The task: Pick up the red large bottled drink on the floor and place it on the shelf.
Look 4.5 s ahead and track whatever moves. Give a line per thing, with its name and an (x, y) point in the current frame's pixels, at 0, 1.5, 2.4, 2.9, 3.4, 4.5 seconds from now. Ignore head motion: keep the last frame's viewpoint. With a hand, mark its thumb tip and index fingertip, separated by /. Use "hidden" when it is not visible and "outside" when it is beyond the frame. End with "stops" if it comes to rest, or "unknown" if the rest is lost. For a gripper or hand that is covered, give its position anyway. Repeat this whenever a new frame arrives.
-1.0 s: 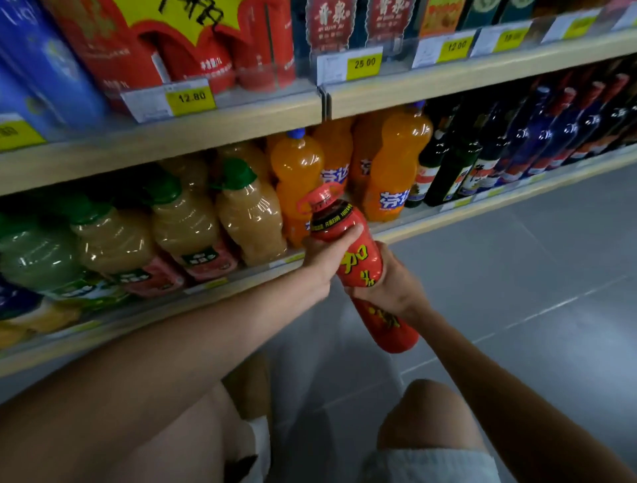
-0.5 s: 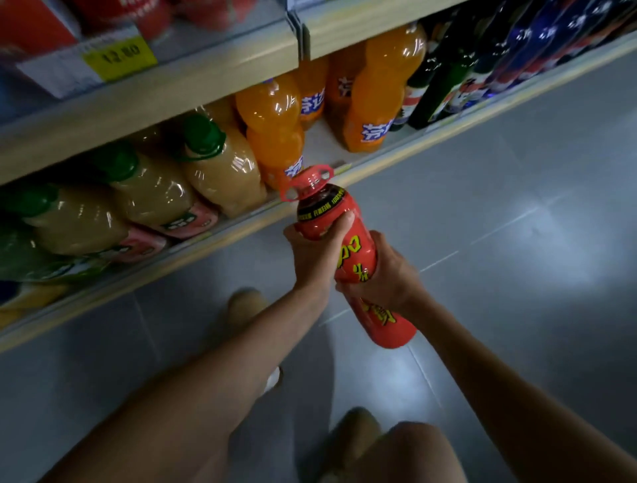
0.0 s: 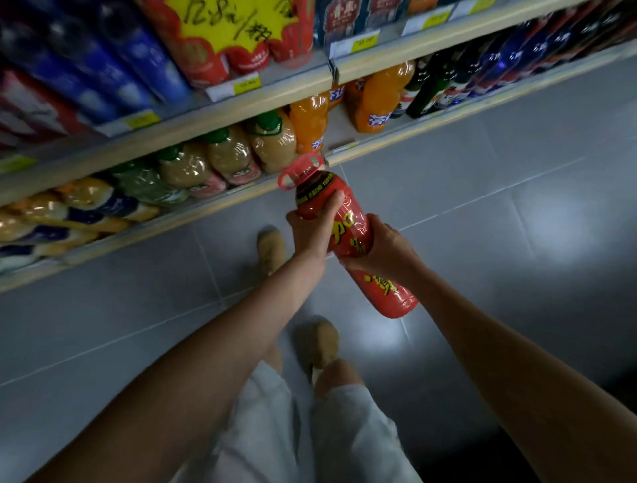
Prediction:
large red drink bottle: (352, 237) outside hidden hidden outside outside

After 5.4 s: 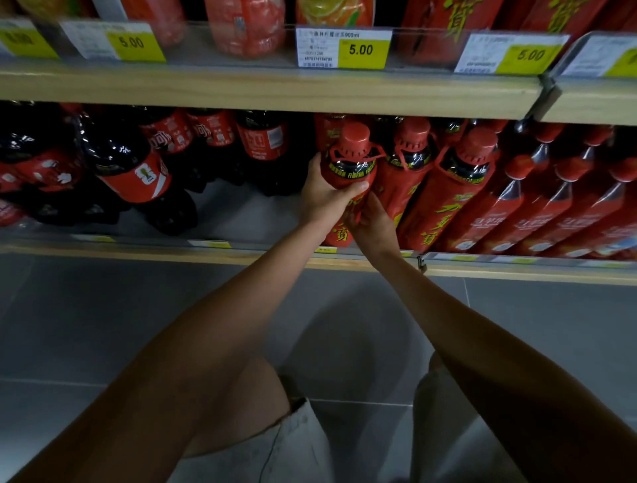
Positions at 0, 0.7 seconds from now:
left hand: (365, 185)/(332, 154) (349, 218)/(326, 197)
right hand: (347, 216)/(357, 191) (355, 236)/(364, 219)

